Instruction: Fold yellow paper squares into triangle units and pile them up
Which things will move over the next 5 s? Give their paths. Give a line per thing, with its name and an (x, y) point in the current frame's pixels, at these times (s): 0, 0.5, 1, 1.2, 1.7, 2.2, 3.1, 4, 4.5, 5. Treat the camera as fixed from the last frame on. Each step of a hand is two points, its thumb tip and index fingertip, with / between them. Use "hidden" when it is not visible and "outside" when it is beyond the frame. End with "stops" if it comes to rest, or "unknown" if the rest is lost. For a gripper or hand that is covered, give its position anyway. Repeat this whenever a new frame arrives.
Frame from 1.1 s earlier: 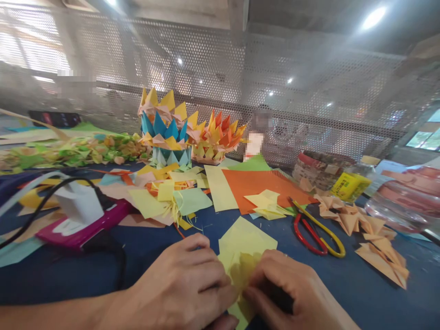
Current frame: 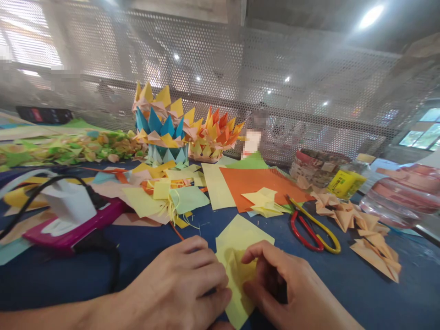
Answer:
folded yellow paper triangle unit: (237, 275) (239, 274) (240, 275) (240, 275) (235, 273) (246, 279) (245, 283) (254, 296) (252, 300) (244, 292)
left hand: (234, 307)/(228, 303) (236, 306)/(229, 302) (240, 312)/(236, 311) (240, 312)/(237, 313) (232, 307)/(225, 314) (234, 301)/(223, 324) (228, 280)/(228, 282) (236, 289)/(242, 295) (241, 309)/(234, 306) (233, 298)/(231, 300)
right hand: (258, 283)/(244, 270) (258, 285)/(245, 254) (260, 281)/(246, 257) (259, 283)/(245, 253) (270, 285)/(249, 251) (259, 251)/(254, 251) (253, 281)/(253, 274) (255, 276)/(248, 273) (259, 280)/(246, 286) (258, 279)/(249, 298)

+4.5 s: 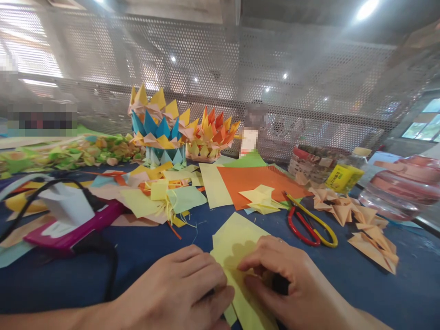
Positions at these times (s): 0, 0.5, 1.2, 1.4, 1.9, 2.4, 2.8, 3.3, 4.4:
folded yellow paper triangle unit: (246, 293) (238, 286) (238, 286) (238, 287) (245, 287) (244, 285) (244, 285) (240, 274) (252, 269)
left hand: (233, 302)/(229, 300) (226, 291)/(226, 295) (236, 299)/(231, 286) (237, 305)/(233, 286) (236, 303)/(237, 289) (228, 295)/(230, 285) (225, 280)/(229, 287) (224, 273)/(233, 268) (239, 276)/(241, 297)
right hand: (254, 275)/(241, 281) (252, 273)/(244, 292) (248, 280)/(242, 295) (254, 282)/(247, 299) (266, 288)/(266, 307) (268, 289)/(275, 314) (267, 302)/(275, 324) (256, 289)/(268, 317) (266, 292)/(270, 305)

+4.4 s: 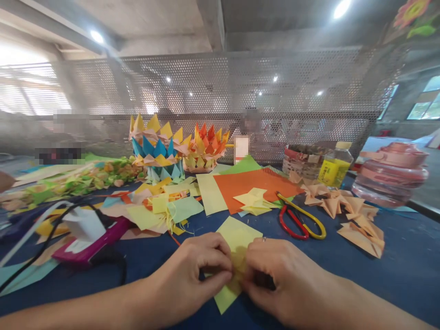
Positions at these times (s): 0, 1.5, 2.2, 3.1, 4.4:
folded yellow paper triangle unit: (238, 263) (234, 259) (234, 263) (234, 275) (231, 268)
left hand: (226, 270)/(228, 286) (218, 266)/(229, 264) (220, 280)/(238, 286) (232, 308)/(248, 302) (225, 304)/(247, 297)
right hand: (251, 281)/(253, 292) (255, 274)/(246, 263) (253, 270)/(238, 273) (248, 300)/(243, 307) (243, 280)/(251, 284)

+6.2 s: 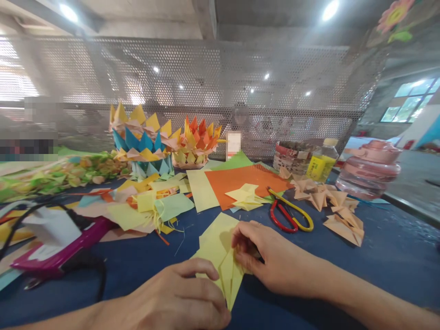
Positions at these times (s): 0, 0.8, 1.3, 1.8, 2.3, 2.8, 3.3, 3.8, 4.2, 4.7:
folded yellow paper triangle unit: (228, 270) (225, 263) (221, 245) (219, 244) (231, 230) (249, 197) (242, 201) stops
left hand: outside (208, 328)/(244, 318) (217, 236)/(222, 245) (220, 259)/(212, 256) (216, 238)/(207, 253) (214, 233)/(206, 246) (212, 232)/(205, 242) (207, 235)/(209, 237) (205, 241)/(209, 241) (208, 242)/(212, 229)
right hand: (244, 255)/(238, 254) (241, 251)/(243, 254) (248, 239)/(243, 252) (237, 224)/(241, 239) (245, 217)/(252, 232) (266, 191)/(262, 201) (236, 239)/(241, 239) (228, 277)/(234, 240) (228, 273)/(230, 236) (234, 252)/(247, 251)

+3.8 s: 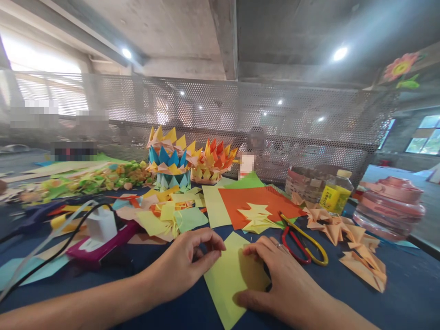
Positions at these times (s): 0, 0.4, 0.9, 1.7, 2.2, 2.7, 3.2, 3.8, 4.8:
yellow paper square: (230, 279) (230, 279) (231, 279) (234, 299) (230, 262) (226, 274) (228, 268) (230, 270) (232, 273)
left hand: (223, 252)/(224, 255) (220, 258)/(224, 259) (223, 259)/(227, 247) (223, 276)/(230, 286) (226, 258)/(223, 255) (223, 270)/(227, 261) (230, 263)/(232, 274) (232, 275)/(228, 279) (230, 276)/(228, 283)
right hand: (240, 300)/(246, 262) (240, 296)/(242, 258) (246, 274)/(259, 276) (266, 235)/(259, 223) (257, 268)/(240, 254) (244, 284)/(250, 288) (244, 264)/(259, 276) (238, 268)/(241, 267) (242, 262)/(253, 298)

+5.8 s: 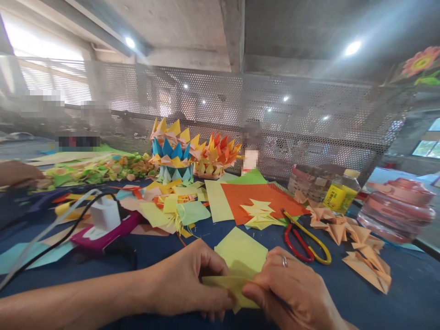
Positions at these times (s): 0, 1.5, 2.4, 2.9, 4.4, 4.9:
yellow paper square: (234, 288) (230, 265) (232, 282) (236, 269) (242, 256) (241, 259)
left hand: (234, 305)/(228, 314) (222, 275)/(217, 282) (221, 301)/(219, 312) (217, 287)/(217, 289) (221, 240)/(219, 241) (225, 247)/(224, 247)
right hand: (249, 282)/(257, 303) (249, 284)/(264, 297) (237, 292)/(253, 318) (240, 279)/(247, 295) (248, 257)/(257, 274) (247, 262)/(255, 277)

